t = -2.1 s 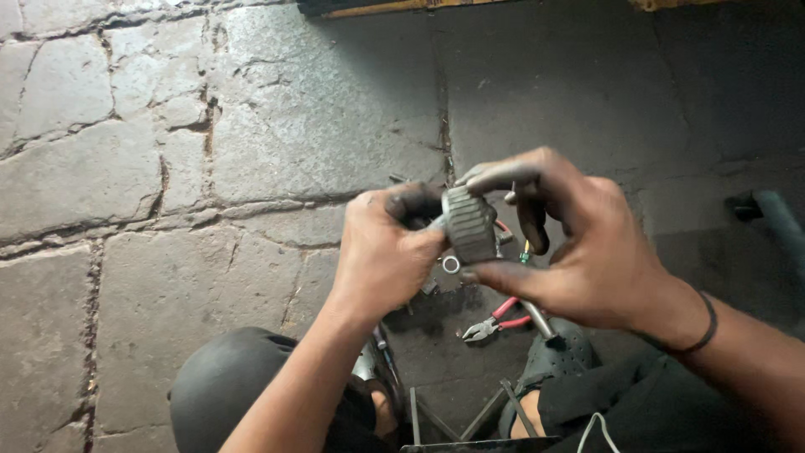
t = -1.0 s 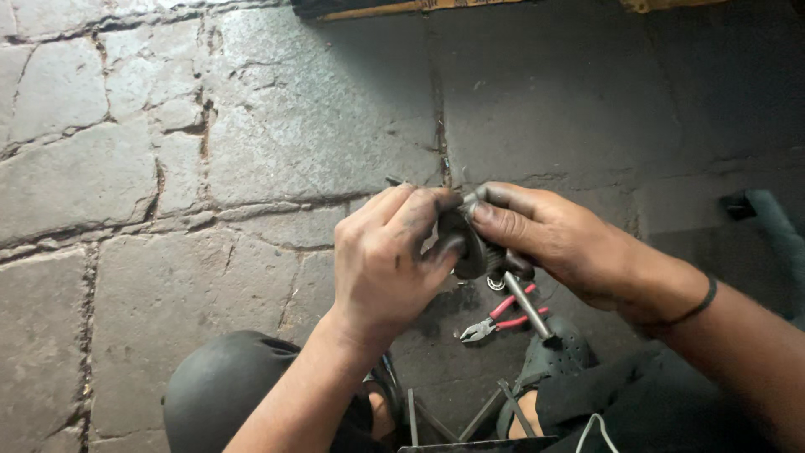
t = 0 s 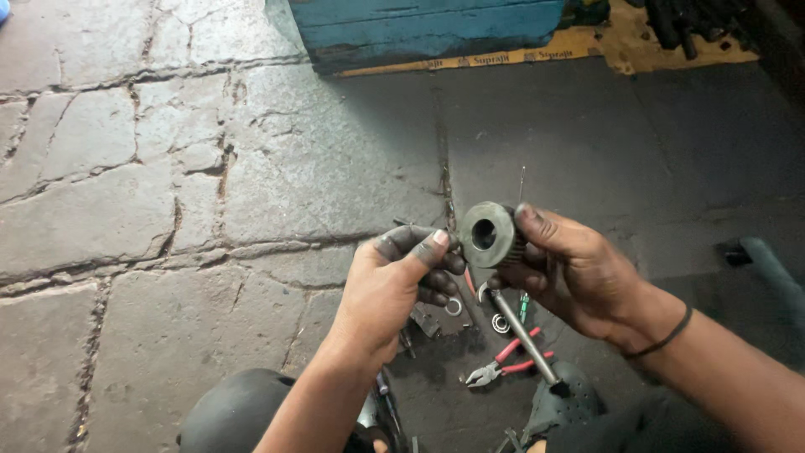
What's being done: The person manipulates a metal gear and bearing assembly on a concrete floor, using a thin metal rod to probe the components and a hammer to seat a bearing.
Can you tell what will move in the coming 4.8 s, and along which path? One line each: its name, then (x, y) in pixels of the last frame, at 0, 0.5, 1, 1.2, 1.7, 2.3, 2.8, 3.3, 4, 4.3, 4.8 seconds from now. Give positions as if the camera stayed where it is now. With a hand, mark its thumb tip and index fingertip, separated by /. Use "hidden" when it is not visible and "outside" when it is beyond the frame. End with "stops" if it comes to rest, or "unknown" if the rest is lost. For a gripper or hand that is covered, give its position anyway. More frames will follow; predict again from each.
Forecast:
ring-shaped metal gear: (491, 234) (501, 233) (488, 241) (469, 243) (474, 283) hidden hidden hidden hidden hidden hidden
thin metal rod: (522, 186) (529, 187) (527, 195) hidden hidden hidden (460, 260) (465, 296) stops
metal sleeve with bearing: (405, 340) (405, 340) (405, 340) (405, 340) (405, 340) (405, 340) (405, 340) (447, 316) (510, 279) (516, 278) (509, 278)
left hand: (441, 238)/(449, 249) (448, 240)/(449, 254) (433, 223)/(440, 244) (417, 208)/(427, 228) (439, 200)/(446, 222) (417, 187)/(426, 208) (414, 187)/(424, 207) (416, 194)/(424, 216) (473, 245)/(497, 258) (483, 239)/(517, 253) (468, 230)/(529, 266)
right hand: (522, 203)/(483, 235) (535, 186)/(500, 228) (511, 212)/(473, 224) (481, 237)/(469, 236) (455, 294)/(473, 290) (422, 270)/(428, 259) (462, 292)/(476, 274) (409, 330)/(422, 299) (486, 311)/(515, 237) (534, 319)/(542, 236) (548, 294)/(529, 240)

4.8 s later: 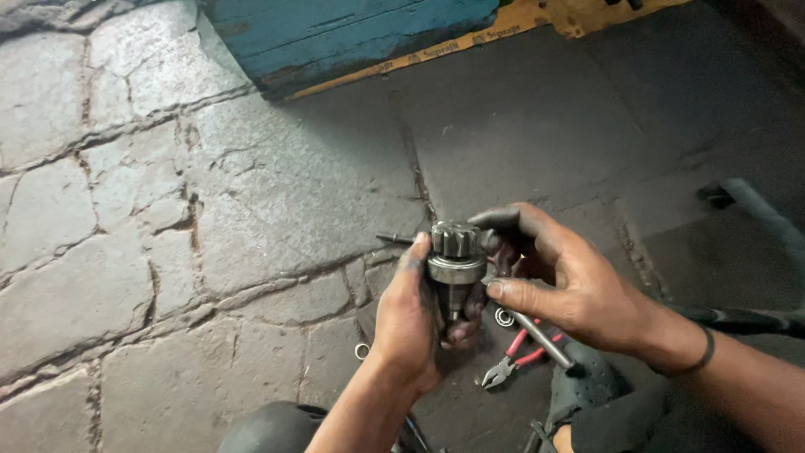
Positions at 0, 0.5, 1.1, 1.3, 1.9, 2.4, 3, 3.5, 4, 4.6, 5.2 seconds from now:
pinion gear shaft: (455, 240) (498, 249) (477, 262) (475, 258) (526, 223) (485, 338) (469, 349) (456, 357) stops
metal sleeve with bearing: (457, 276) (480, 288) (477, 295) (474, 293) (447, 314) (452, 308) (439, 268) (397, 252) (416, 249) (405, 266) (390, 283)
claw hammer: hidden hidden hidden hidden hidden hidden hidden (506, 282) (558, 221) (500, 281) (673, 315)
left hand: (416, 235)/(479, 258) (452, 238)/(492, 282) (451, 254)/(492, 292) (449, 250)/(488, 289) (428, 264)/(488, 300) (424, 262)/(461, 288) (401, 238)/(440, 252) (353, 233)/(399, 249) (377, 225)/(409, 237) (355, 230)/(389, 252) (349, 234)/(376, 257)
right hand: (494, 285)/(474, 234) (501, 247)/(472, 235) (505, 278)/(474, 238) (501, 271)/(480, 234) (568, 176)/(549, 145) (479, 305)/(481, 292) (486, 316)/(498, 296) (517, 301)/(523, 293) (522, 276)/(527, 271) (505, 311)/(505, 297) (524, 295)/(517, 290)

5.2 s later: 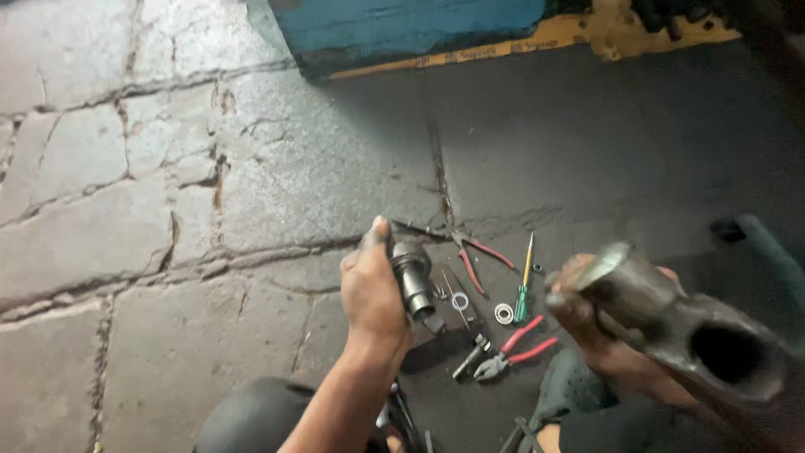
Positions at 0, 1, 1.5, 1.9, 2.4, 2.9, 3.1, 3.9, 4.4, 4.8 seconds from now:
metal sleeve with bearing: (411, 271) (429, 246) (446, 265) (445, 266) (428, 267) (414, 266) (418, 277) (411, 274) (432, 291) (456, 302)
claw hammer: (686, 340) (541, 245) (550, 247) (549, 240) (563, 274) (505, 283) (686, 270) (504, 289) (530, 267) (514, 276)
left hand: (382, 217)/(405, 243) (458, 242)/(437, 242) (495, 274)/(424, 193) (495, 265)/(446, 223) (387, 211)/(422, 268) (358, 220)/(405, 256) (358, 208)/(409, 261) (343, 218)/(406, 252) (388, 248)/(427, 264) (531, 342)/(432, 241)
right hand: (546, 297)/(538, 292) (517, 283)/(522, 295) (520, 293)/(529, 307) (523, 282)/(526, 296) (518, 316)/(520, 297) (504, 319)/(501, 307) (548, 300)/(542, 272) (496, 312)/(499, 299) (509, 305)/(488, 309) (494, 323)/(471, 313)

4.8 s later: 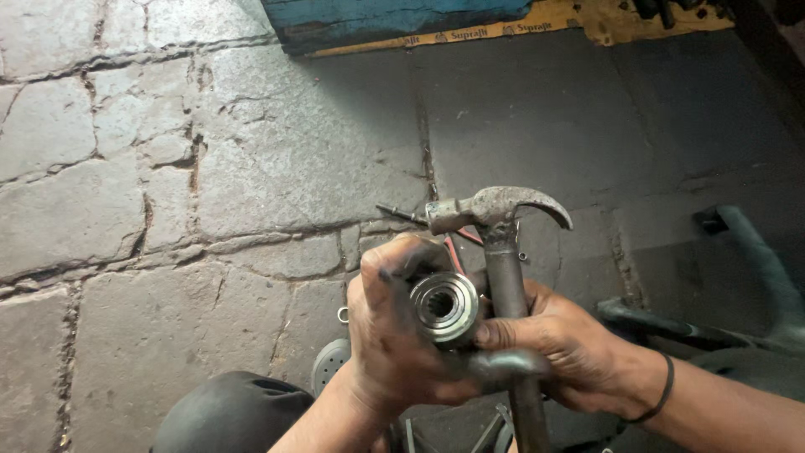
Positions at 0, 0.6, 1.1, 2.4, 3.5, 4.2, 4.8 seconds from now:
metal sleeve with bearing: (443, 307) (464, 298) (418, 270) (421, 274) (417, 265) (415, 250) (403, 265)
claw hammer: (504, 276) (522, 265) (531, 266) (564, 271) (515, 259) (523, 223) (468, 260)
left hand: (522, 349)/(417, 241) (523, 354)/(458, 252) (466, 277)/(443, 267) (456, 269)/(453, 261) (459, 257)/(444, 273) (457, 254)/(437, 270) (414, 270)/(400, 294)
right hand: (482, 327)/(459, 314) (501, 316)/(469, 304) (497, 303)/(483, 294) (551, 305)/(510, 296) (525, 259)/(499, 272) (513, 236)/(515, 255) (465, 283)/(467, 275)

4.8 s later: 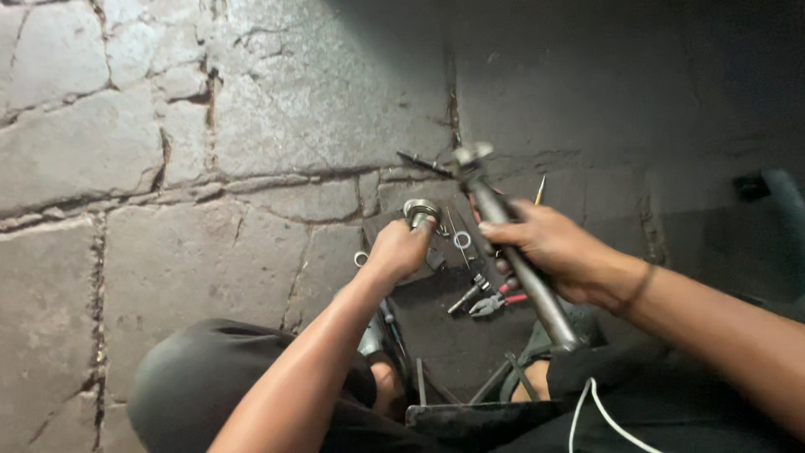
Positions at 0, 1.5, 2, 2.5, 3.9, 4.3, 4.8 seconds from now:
metal sleeve with bearing: (421, 214) (399, 265) (389, 252) (382, 254) (410, 207) stops
claw hammer: (493, 211) (453, 263) (455, 268) (458, 265) (444, 217) (450, 224) (451, 224)
left hand: (432, 220)/(416, 243) (403, 271)/(384, 263) (396, 254)/(380, 252) (379, 251)/(369, 256) (385, 185)/(424, 187) (377, 185)/(419, 191) (386, 185)/(423, 192)
right hand: (488, 236)/(489, 228) (455, 271)/(468, 271) (458, 280)/(470, 279) (460, 277)/(471, 275) (446, 225)/(454, 242) (447, 234)/(458, 244) (450, 234)/(461, 243)

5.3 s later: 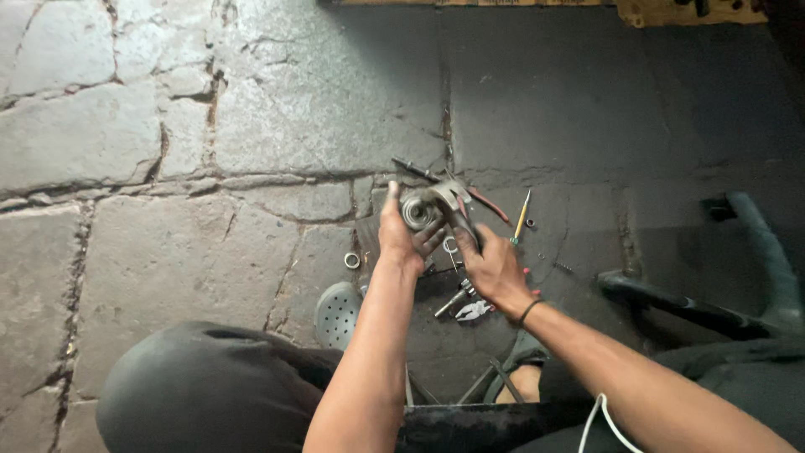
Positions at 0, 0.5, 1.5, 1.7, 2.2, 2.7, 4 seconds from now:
metal sleeve with bearing: (419, 211) (392, 238) (393, 249) (392, 251) (392, 247) (389, 244) (380, 250)
claw hammer: (460, 219) (442, 239) (424, 243) (422, 254) (425, 250) (452, 242) (504, 265)
left hand: (390, 188)/(417, 204) (382, 230)/(394, 232) (386, 241)/(390, 239) (388, 241)/(390, 238) (388, 239)/(387, 237) (384, 237)/(384, 235) (386, 245)/(382, 243)
right hand: (455, 229)/(465, 244) (434, 256)/(447, 268) (425, 255)/(438, 259) (422, 265)/(436, 264) (424, 261)/(439, 259) (448, 252)/(462, 266) (462, 270)/(470, 277)

